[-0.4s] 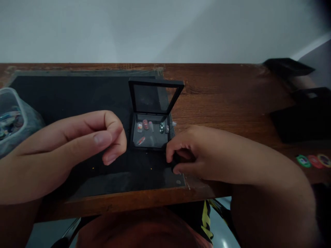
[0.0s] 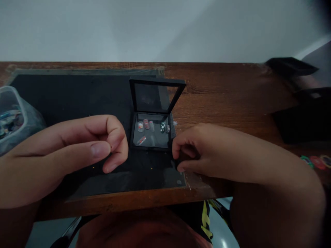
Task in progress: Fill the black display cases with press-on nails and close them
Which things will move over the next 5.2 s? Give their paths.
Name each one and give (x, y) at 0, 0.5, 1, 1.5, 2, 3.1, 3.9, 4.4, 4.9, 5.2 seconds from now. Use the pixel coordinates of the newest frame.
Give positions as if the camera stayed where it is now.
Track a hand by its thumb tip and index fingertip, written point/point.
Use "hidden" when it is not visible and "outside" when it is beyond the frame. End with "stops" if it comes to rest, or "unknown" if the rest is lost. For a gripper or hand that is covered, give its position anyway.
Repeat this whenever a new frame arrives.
dark green press-on nail: hidden hidden (164, 139) (162, 141) (159, 142) (155, 140) hidden hidden hidden hidden
gray press-on nail: hidden hidden hidden hidden hidden hidden hidden hidden (14, 105) (123, 122)
right hand: (185, 165)/(177, 162) (180, 165)/(186, 166) (166, 136)/(166, 142) (167, 138)/(164, 142) (163, 143)/(166, 151) (156, 145)/(157, 152) (156, 137)/(156, 140) (155, 140)/(154, 142) (155, 141)/(153, 143) (156, 138)/(151, 139)

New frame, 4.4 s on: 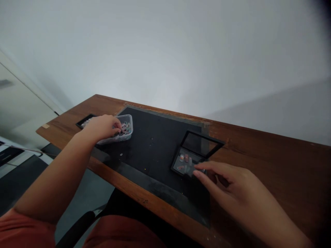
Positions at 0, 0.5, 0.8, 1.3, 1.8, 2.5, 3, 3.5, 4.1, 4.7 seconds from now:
gray press-on nail: hidden (133, 123) (174, 149) (188, 173) (188, 170) (188, 170) (187, 174) stops
yellow-green patterned press-on nail: hidden hidden hidden hidden hidden hidden (186, 164) (181, 154) (178, 143) (179, 146)
left hand: (119, 131)/(119, 130) (130, 122)/(131, 123) (171, 146)/(171, 146) (183, 165)/(186, 169) (183, 162)/(184, 167) (183, 164)/(182, 168) (181, 158)/(179, 162) (176, 151)/(176, 154) (176, 143)/(172, 142) (176, 145)/(171, 143)
right hand: (195, 170)/(191, 172) (195, 171)/(190, 172) (196, 169)/(191, 169) (187, 173)/(189, 174) (189, 170)/(187, 169) (193, 169)/(189, 170) (197, 169)/(193, 167) (190, 182)/(186, 181) (194, 181)/(197, 184) (193, 180)/(190, 181)

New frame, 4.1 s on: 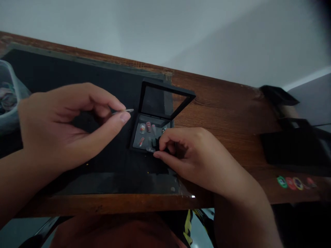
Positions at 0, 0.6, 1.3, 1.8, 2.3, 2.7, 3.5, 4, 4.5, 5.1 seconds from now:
gray press-on nail: (151, 149) (151, 149) (144, 149) (143, 151) (143, 153) (155, 142) (162, 123) hidden hidden hidden
yellow-green patterned press-on nail: (129, 110) (132, 115) (138, 125) (141, 133) (141, 132) (140, 130) (138, 129) (139, 130) (140, 134) (141, 136)
pink and silver press-on nail: hidden hidden hidden hidden hidden hidden hidden (170, 121) (163, 146) (160, 143)
left hand: (125, 110)/(120, 110) (125, 114)/(119, 112) (129, 123)/(130, 124) (131, 127)/(134, 132) (130, 128)/(133, 132) (130, 124)/(130, 127) (135, 125)/(131, 126) (133, 127)/(132, 129) (131, 128)/(131, 130) (131, 131)/(133, 131)
right hand: (158, 151)/(162, 155) (157, 151)/(154, 154) (148, 151)/(145, 153) (150, 150)/(144, 156) (146, 152)/(147, 159) (164, 139)/(151, 142) (164, 125)/(163, 127) (169, 122)/(170, 127) (168, 145)/(168, 153) (166, 142)/(166, 148)

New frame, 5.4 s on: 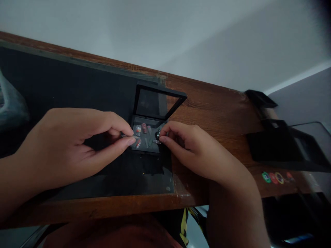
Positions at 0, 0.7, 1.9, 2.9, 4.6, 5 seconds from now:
yellow-green patterned press-on nail: (137, 137) (137, 137) (145, 155) (164, 147) stops
right hand: (161, 139)/(161, 143) (162, 143)/(152, 147) (144, 162)/(143, 160) (168, 150)/(168, 164) (170, 136)/(162, 138) (167, 137)/(161, 139)

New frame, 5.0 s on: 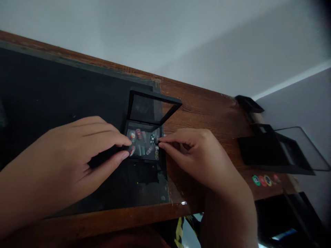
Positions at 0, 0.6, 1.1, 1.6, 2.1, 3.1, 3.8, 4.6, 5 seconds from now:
right hand: (162, 143)/(156, 144) (159, 144)/(155, 146) (155, 149)/(147, 151) (162, 147)/(160, 143) (159, 151)/(157, 150) (157, 155)/(158, 154) (156, 155)/(158, 156) (156, 157)/(158, 154) (159, 156)/(157, 154)

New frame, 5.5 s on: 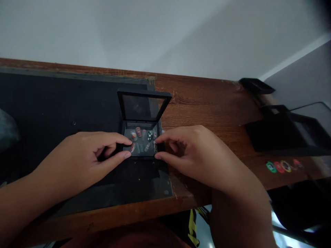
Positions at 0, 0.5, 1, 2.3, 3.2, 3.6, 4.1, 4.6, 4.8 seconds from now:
black hinged display case: (140, 140) (140, 140) (140, 140) (140, 140) (140, 147) (138, 145) (139, 147) (138, 149) (136, 150)
long red patterned press-on nail: (133, 147) (134, 149) (136, 149) (136, 149) (136, 149) (136, 149) (135, 159) (135, 161) (133, 161)
yellow-green patterned press-on nail: (155, 148) (155, 147) (155, 146) (155, 147) hidden hidden (154, 157) stops
pink and silver press-on nail: (147, 147) (147, 147) (147, 147) (147, 147) (147, 147) (147, 147) (146, 158) stops
left hand: (127, 150)/(128, 148) (131, 157)/(133, 155) (127, 156)/(133, 150) (128, 150)/(112, 117) (135, 168)/(120, 103) (134, 165)/(129, 118) (134, 171)/(131, 120) (132, 174)/(134, 123) (129, 172)/(135, 124)
right hand: (158, 153)/(155, 148) (160, 147)/(157, 146) (161, 147)/(157, 144) (203, 80)/(167, 80) (150, 159)/(159, 152) (147, 177)/(151, 168) (148, 180)/(144, 126) (153, 176)/(142, 121) (155, 177)/(142, 120)

